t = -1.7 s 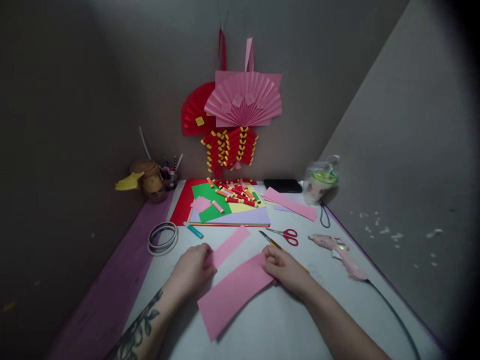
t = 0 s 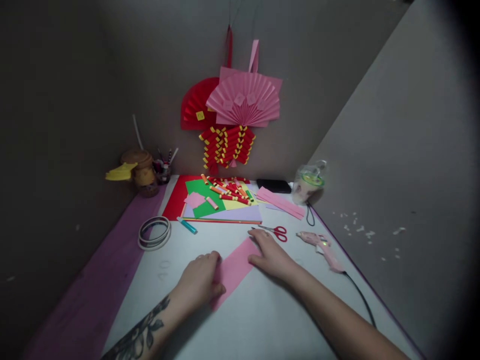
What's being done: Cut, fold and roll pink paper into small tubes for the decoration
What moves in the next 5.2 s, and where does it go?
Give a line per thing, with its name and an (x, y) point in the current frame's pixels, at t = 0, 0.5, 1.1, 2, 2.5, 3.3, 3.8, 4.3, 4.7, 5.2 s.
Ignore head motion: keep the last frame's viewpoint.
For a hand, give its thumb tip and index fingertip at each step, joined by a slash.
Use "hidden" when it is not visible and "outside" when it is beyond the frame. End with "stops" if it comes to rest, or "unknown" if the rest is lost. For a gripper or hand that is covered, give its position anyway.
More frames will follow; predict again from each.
wide pink paper strip: (235, 268) (242, 261) (223, 252) (218, 253) (214, 234) (230, 240) (229, 225) (230, 234) (229, 231) (226, 230)
small pink paper square: (194, 200) (194, 200) (194, 200) (195, 180) (225, 253) (226, 247) (226, 246) (226, 247) (226, 248) (228, 257)
left hand: (219, 287)/(221, 266) (218, 269)/(219, 272) (222, 263)/(225, 236) (219, 267)/(222, 233) (216, 240)/(218, 236) (215, 246)/(218, 246) (215, 247)/(220, 246) (215, 248)/(220, 247) (215, 248)/(220, 248) (221, 252)/(213, 261)
right hand: (252, 257)/(247, 235) (259, 242)/(259, 241) (213, 202)/(211, 199) (204, 181)/(204, 183) (231, 258)/(236, 262) (235, 245)/(233, 245) (235, 243)/(235, 246) (236, 244)/(232, 243) (236, 245)/(233, 243) (233, 245)/(238, 248)

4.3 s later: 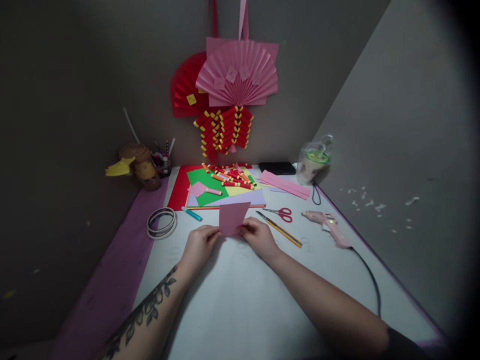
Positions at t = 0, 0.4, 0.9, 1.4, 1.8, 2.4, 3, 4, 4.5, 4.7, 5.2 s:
wide pink paper strip: (233, 218) (232, 216) (228, 215) (227, 208) (234, 221) (231, 219) (229, 215) (228, 222) stops
small pink paper square: (230, 231) (230, 232) (232, 240) (231, 233) hidden hidden (233, 240) (236, 248) stops
left hand: (220, 233)/(225, 232) (220, 233)/(224, 232) (225, 236)/(219, 245) (218, 233)/(223, 232) (220, 235)/(224, 233) (220, 236)/(224, 234) (225, 237)/(222, 246) (227, 236)/(221, 246) (224, 237)/(225, 242) stops
right hand: (240, 228)/(236, 227) (240, 228)/(237, 227) (237, 229)/(242, 231) (239, 229)/(240, 228) (241, 228)/(239, 227) (241, 228)/(238, 227) (239, 227)/(240, 229) (237, 233)/(242, 236) stops

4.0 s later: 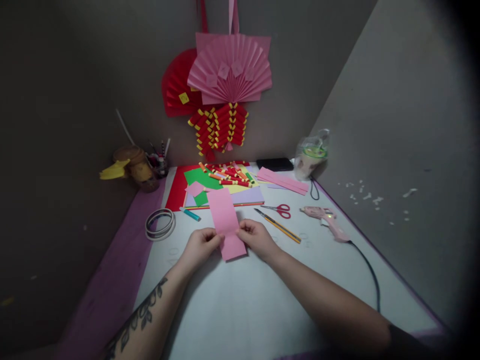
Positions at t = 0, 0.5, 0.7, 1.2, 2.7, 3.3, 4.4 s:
wide pink paper strip: (226, 221) (226, 221) (227, 222) (225, 220) (233, 183) (234, 182) (234, 186)
small pink paper square: (233, 247) (232, 246) (234, 248) (233, 246) (240, 203) (241, 203) (238, 207)
left hand: (225, 236)/(219, 246) (222, 236)/(223, 241) (223, 237)/(224, 242) (223, 236)/(222, 241) (228, 201)/(231, 198) (234, 202)/(237, 198) (233, 198)/(230, 197)
right hand: (235, 231)/(240, 235) (234, 233)/(237, 234) (235, 234)/(238, 234) (234, 230)/(240, 232) (246, 194)/(246, 191) (244, 197)/(245, 194) (244, 195)/(248, 182)

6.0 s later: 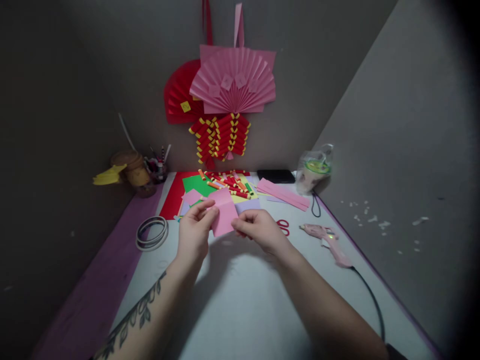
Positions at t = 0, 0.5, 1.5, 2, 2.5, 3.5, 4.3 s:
wide pink paper strip: (223, 211) (222, 212) (222, 212) (222, 213) (223, 210) (228, 195) (224, 205)
left hand: (218, 208)/(213, 203) (218, 207)/(198, 194) (220, 208)/(197, 196) (219, 207)/(198, 197) (221, 209)/(200, 191) (233, 215)/(231, 211) (229, 219)/(225, 230)
right hand: (230, 221)/(237, 230) (230, 222)/(237, 230) (229, 222)/(237, 230) (232, 217)/(237, 228) (233, 216)/(238, 224) (239, 212)/(244, 220) (236, 217)/(232, 213)

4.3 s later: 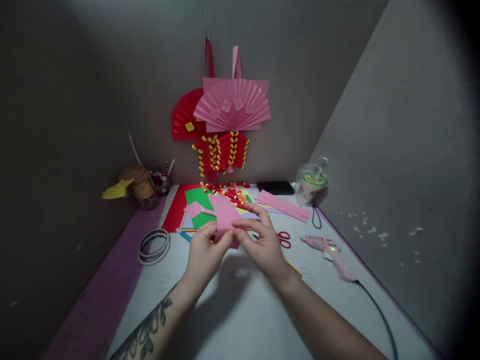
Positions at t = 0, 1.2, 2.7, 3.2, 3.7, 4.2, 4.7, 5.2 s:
wide pink paper strip: (226, 217) (226, 210) (232, 227) (232, 230) (234, 239) stops
left hand: (230, 231)/(227, 242) (231, 229)/(231, 229) (223, 228)/(223, 227) (222, 229)/(222, 231) (222, 234)/(220, 241) (222, 233)/(217, 242) stops
right hand: (238, 229)/(234, 226) (239, 229)/(239, 223) (248, 226)/(248, 232) (248, 229)/(249, 235) (247, 232)/(249, 239) stops

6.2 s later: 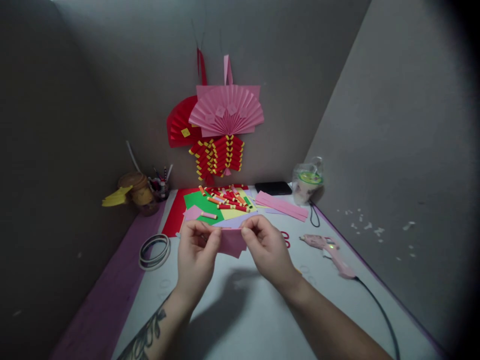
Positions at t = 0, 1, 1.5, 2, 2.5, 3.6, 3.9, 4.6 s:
wide pink paper strip: (232, 242) (231, 249) (224, 251) (217, 259) (212, 253) (229, 252) (215, 252) (224, 252)
left hand: (218, 230)/(207, 233) (219, 230)/(210, 232) (216, 227)/(206, 227) (220, 229)/(209, 223) (213, 224)/(201, 219) (231, 237)/(221, 225) (215, 225)/(202, 221) (224, 232)/(214, 223)
right hand: (244, 228)/(243, 233) (243, 231)/(250, 237) (241, 241)/(230, 247) (242, 250)/(218, 244) (238, 248)/(221, 250) (239, 237)/(235, 244) (255, 225)/(253, 233) (235, 235)/(234, 235)

